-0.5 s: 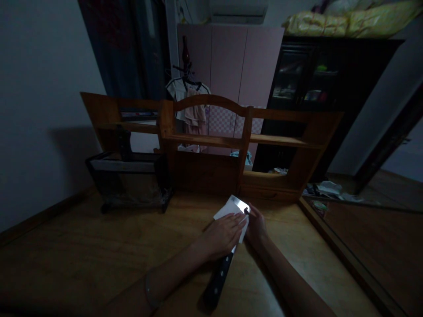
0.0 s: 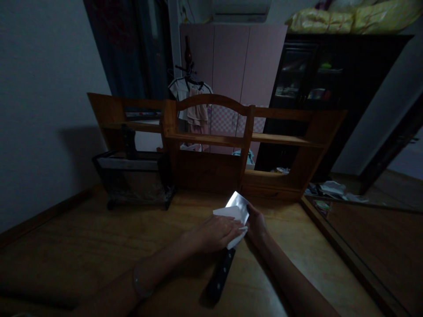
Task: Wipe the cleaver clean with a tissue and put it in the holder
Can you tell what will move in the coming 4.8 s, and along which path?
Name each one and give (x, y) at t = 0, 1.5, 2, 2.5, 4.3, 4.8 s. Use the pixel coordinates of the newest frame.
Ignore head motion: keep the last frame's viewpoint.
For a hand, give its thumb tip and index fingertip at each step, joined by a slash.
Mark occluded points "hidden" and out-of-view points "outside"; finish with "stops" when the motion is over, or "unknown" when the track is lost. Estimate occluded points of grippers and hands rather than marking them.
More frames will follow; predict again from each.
white tissue: (231, 225) (232, 231) (232, 232) (227, 234) (227, 232) (229, 234)
left hand: (241, 233)/(248, 228) (231, 245)/(249, 243) (227, 248)/(247, 247) (222, 253)/(241, 242) (224, 251)/(240, 236) (227, 251)/(246, 246)

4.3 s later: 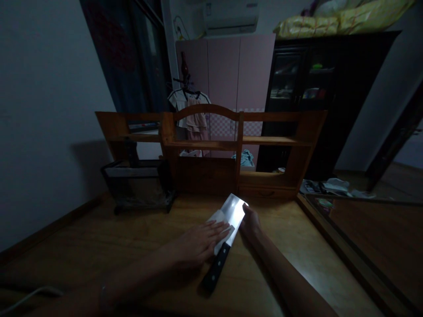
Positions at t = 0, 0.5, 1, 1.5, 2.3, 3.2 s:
white tissue: (220, 229) (222, 231) (218, 226) (225, 212) (225, 228) (217, 227)
left hand: (218, 246)/(233, 232) (220, 245)/(238, 240) (214, 237)/(227, 225) (225, 225)/(237, 215) (225, 241)/(241, 238) (218, 230)/(232, 241)

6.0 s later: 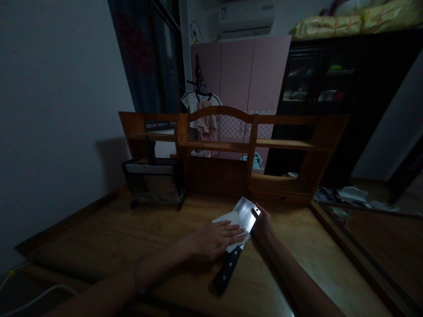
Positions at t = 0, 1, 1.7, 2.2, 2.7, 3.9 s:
white tissue: (232, 229) (238, 230) (238, 232) (239, 218) (233, 228) (245, 219)
left hand: (230, 245)/(248, 239) (235, 242)/(252, 240) (239, 240)/(254, 240) (242, 224)/(254, 220) (234, 236)/(248, 231) (249, 234)/(260, 225)

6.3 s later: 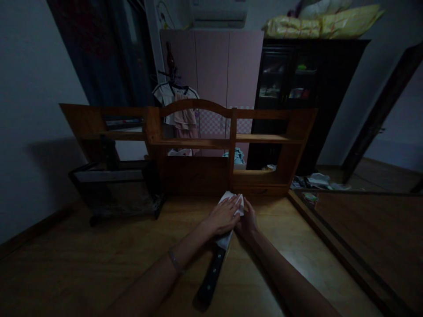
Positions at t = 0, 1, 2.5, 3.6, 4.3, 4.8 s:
white tissue: (232, 204) (225, 210) (216, 220) (222, 216) (224, 213) (230, 218)
left hand: (241, 216)/(245, 200) (223, 218)/(229, 204) (213, 217)/(225, 215) (221, 222)/(231, 212) (228, 222)/(236, 209) (236, 230)/(247, 220)

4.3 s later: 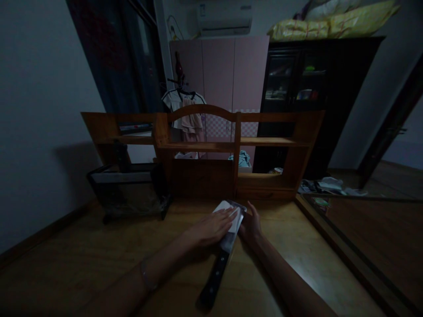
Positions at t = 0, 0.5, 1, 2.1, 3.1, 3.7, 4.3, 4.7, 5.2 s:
white tissue: (228, 216) (234, 221) (231, 210) (217, 232) (216, 233) (215, 233) (232, 218) (235, 211) (226, 219)
left hand: (232, 225)/(240, 213) (240, 233)/(251, 224) (236, 221)/(243, 208) (213, 220)/(227, 236) (209, 218)/(221, 235) (210, 217)/(222, 235) (234, 228)/(247, 219) (239, 218)/(249, 208) (228, 227)/(240, 218)

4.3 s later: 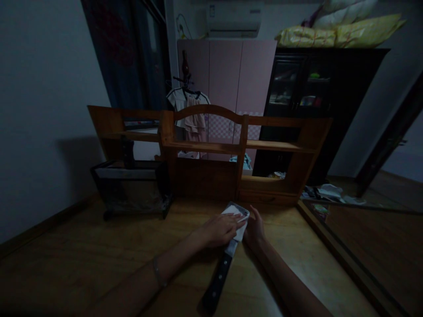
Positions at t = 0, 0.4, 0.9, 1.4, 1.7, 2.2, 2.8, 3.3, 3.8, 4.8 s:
white tissue: (235, 221) (238, 213) (229, 222) (238, 213) (232, 212) (218, 240) (225, 228) (241, 214) (235, 211) (240, 216)
left hand: (237, 232)/(251, 223) (242, 221)/(252, 212) (231, 230)/(243, 222) (241, 220)/(251, 211) (231, 214)/(240, 206) (216, 241)/(228, 233) (223, 233)/(233, 223) (248, 220)/(254, 213) (238, 215)/(246, 208) (246, 222)/(253, 214)

